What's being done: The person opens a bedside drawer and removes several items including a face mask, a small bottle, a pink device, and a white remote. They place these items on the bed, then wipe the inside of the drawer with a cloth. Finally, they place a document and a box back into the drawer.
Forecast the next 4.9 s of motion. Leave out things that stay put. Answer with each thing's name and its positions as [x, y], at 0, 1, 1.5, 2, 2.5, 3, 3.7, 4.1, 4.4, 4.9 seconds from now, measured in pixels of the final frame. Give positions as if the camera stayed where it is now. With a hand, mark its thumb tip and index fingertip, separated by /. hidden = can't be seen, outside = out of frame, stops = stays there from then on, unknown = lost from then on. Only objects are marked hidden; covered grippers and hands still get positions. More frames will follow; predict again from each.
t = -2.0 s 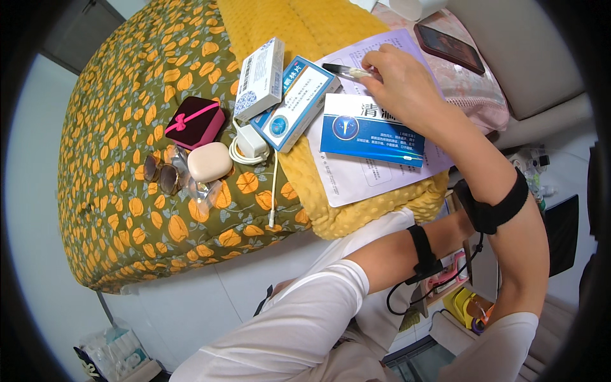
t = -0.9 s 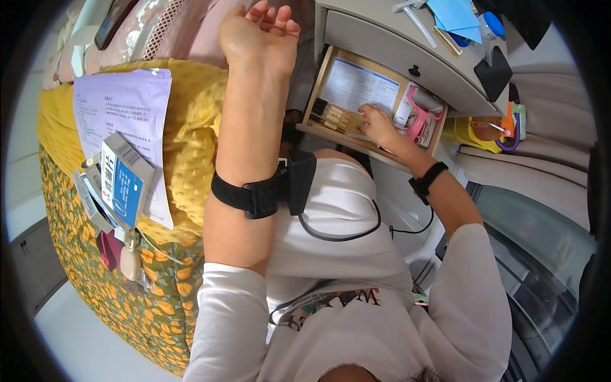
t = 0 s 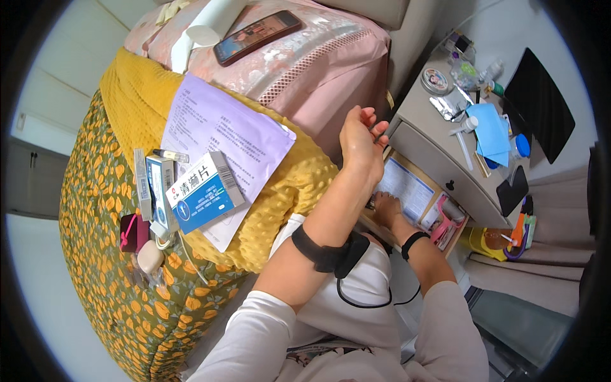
bunch of small perfume vials: [371, 202] [468, 146] [205, 99] [180, 132] [171, 138] [178, 142] stops
left hand: [355, 108]/[370, 112] [361, 104]/[376, 107] [372, 94]/[394, 97] [393, 95]/[401, 85] [390, 95]/[401, 92] [363, 103]/[378, 105] [374, 105]/[390, 112] [374, 101]/[390, 109] [375, 103]/[389, 112] [376, 107]/[390, 115]
right hand: [377, 214]/[381, 197] [457, 161]/[458, 161] [227, 112]/[235, 97] [194, 140]/[202, 115] [184, 151]/[196, 119] [422, 116]/[426, 102] [422, 243]/[431, 241] [412, 250]/[420, 246] [409, 248]/[418, 246] [406, 247]/[417, 244]

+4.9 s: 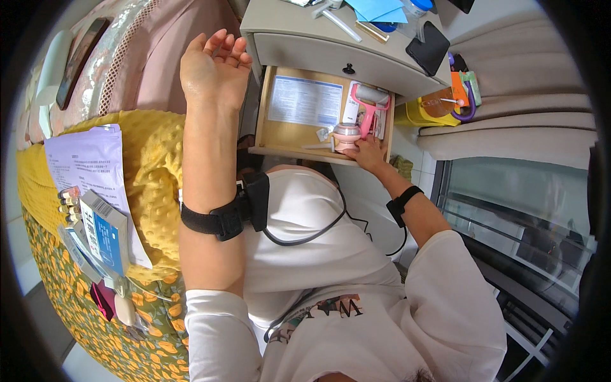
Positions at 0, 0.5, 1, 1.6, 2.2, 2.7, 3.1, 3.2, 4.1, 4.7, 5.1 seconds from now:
pale pink electric fabric shaver: [347, 138] [346, 134] [347, 128] [352, 62] [376, 65] [434, 90] [478, 312] [451, 357] [372, 313] [310, 356] [262, 381]
left hand: [203, 38]/[223, 35] [212, 36]/[230, 34] [220, 33]/[238, 33] [351, 62]/[308, 53] [375, 100]/[355, 41] [398, 125]/[389, 45] [427, 277]/[453, 159] [407, 313]/[418, 221] [349, 295]/[329, 254] [335, 346]/[276, 333] outside/[231, 354]
right hand: [344, 153]/[355, 145] [338, 149]/[351, 147] [343, 139]/[350, 140] [318, 102]/[340, 78] [368, 110]/[380, 75] [396, 113]/[423, 42] [522, 193]/[472, 106] [506, 290]/[516, 171] [453, 281]/[449, 199] [358, 349]/[267, 290] outside

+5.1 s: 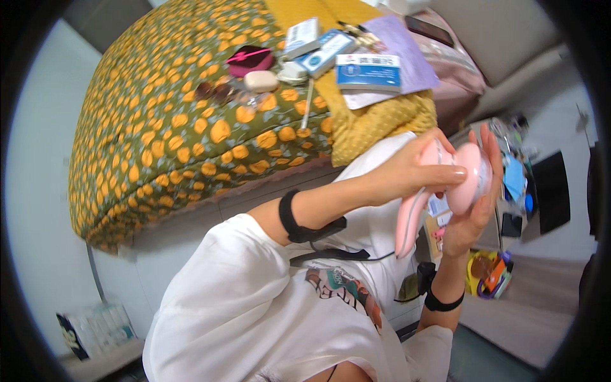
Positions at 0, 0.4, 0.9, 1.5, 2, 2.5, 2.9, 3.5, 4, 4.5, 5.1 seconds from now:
pale pink electric fabric shaver: [449, 179] [441, 161] [393, 140] [205, 107] [178, 113] stops
bright pink lint roller: [453, 228] [453, 228] [453, 228] [453, 228] [453, 228] [453, 228] [453, 228] [453, 228] [452, 229] [477, 224] [521, 177]
left hand: [463, 176]/[449, 159] [442, 185]/[432, 134] [395, 140]/[395, 113] [192, 102]/[196, 100] [176, 100]/[167, 117] outside [485, 31]/[486, 34] [479, 92]/[482, 100] [477, 109]/[479, 115] [480, 122]/[481, 126] [481, 123]/[482, 127]
right hand: [499, 197]/[489, 134] [483, 159]/[460, 117] [442, 150]/[436, 105] [412, 198]/[407, 181] [425, 210]/[424, 196] [422, 219]/[422, 205] [410, 268]/[410, 254] [435, 240]/[434, 241] [439, 231]/[439, 235] [462, 237]/[462, 237] [513, 179]/[513, 188]

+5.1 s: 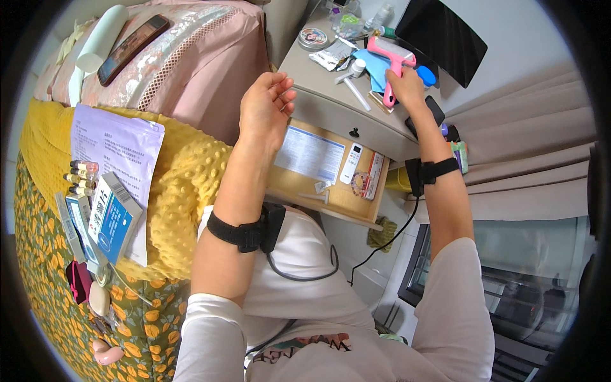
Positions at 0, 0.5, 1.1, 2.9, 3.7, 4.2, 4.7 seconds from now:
white remote control: [351, 163] [351, 163] [351, 163] [296, 100] [315, 90] [330, 119] [341, 124]
left hand: [278, 74]/[285, 74] [279, 71]/[286, 75] [282, 72]/[288, 75] [361, 98]/[363, 115] [363, 113]/[370, 108] [374, 124]/[375, 115] [375, 113]/[371, 114]
right hand: [385, 71]/[394, 78] [401, 78]/[411, 77] [341, 174]/[354, 176] [470, 265]/[469, 264] [454, 286]/[453, 283] [418, 204]/[417, 192] [358, 153]/[344, 137]

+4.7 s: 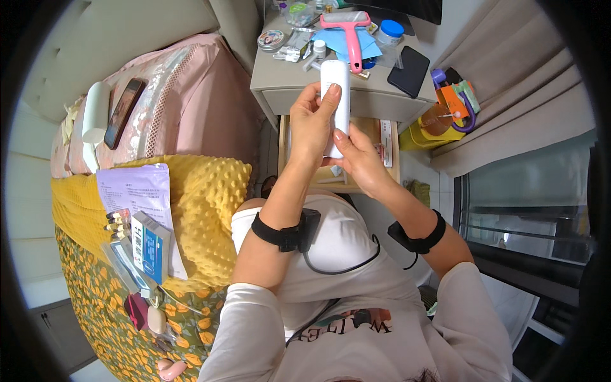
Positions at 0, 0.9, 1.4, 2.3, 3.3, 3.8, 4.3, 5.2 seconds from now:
white remote control: [335, 105] [283, 120] [277, 124] [423, 119] [404, 138] [394, 128] [375, 159] [357, 143]
green cleaning cloth: [418, 192] [418, 192] [415, 198] [459, 174] [418, 159] [453, 142] [419, 148] [444, 149]
left hand: [336, 86]/[337, 87] [325, 94]/[330, 99] [331, 85]/[344, 96] [431, 147]/[429, 146] [417, 202]/[404, 179] [429, 197]/[412, 167] [410, 183]/[408, 177] [399, 195]/[397, 161]
right hand: [337, 128]/[323, 118] [419, 186]/[424, 176] [402, 209]/[414, 205] [485, 183]/[482, 165] [434, 179]/[432, 147] [466, 159]/[457, 138] [435, 176]/[442, 134] [434, 188]/[416, 169]

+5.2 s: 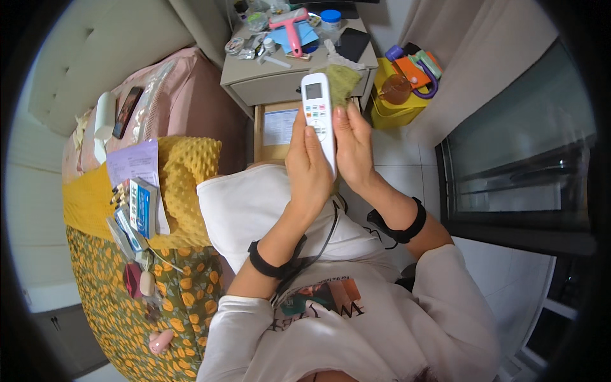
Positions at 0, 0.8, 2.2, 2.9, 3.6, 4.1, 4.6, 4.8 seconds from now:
white remote control: [319, 119] [342, 119] [325, 108] [289, 97] [305, 92] [265, 72] [243, 78] [246, 78]
green cleaning cloth: [339, 81] [358, 93] [341, 158] [356, 159] [395, 162] [371, 157] [335, 151] [316, 148]
left hand: [308, 126]/[308, 103] [335, 139]/[344, 139] [312, 120]/[341, 127] [280, 110]/[304, 106] [324, 103]/[295, 94] [285, 81]/[261, 78] [243, 92]/[228, 88] [239, 90]/[224, 87]
right hand: [337, 113]/[321, 105] [368, 115]/[345, 115] [355, 160]/[347, 138] [364, 162]/[356, 147] [399, 143]/[399, 134] [286, 98]/[274, 98] [261, 81]/[253, 91] [261, 75]/[255, 85]

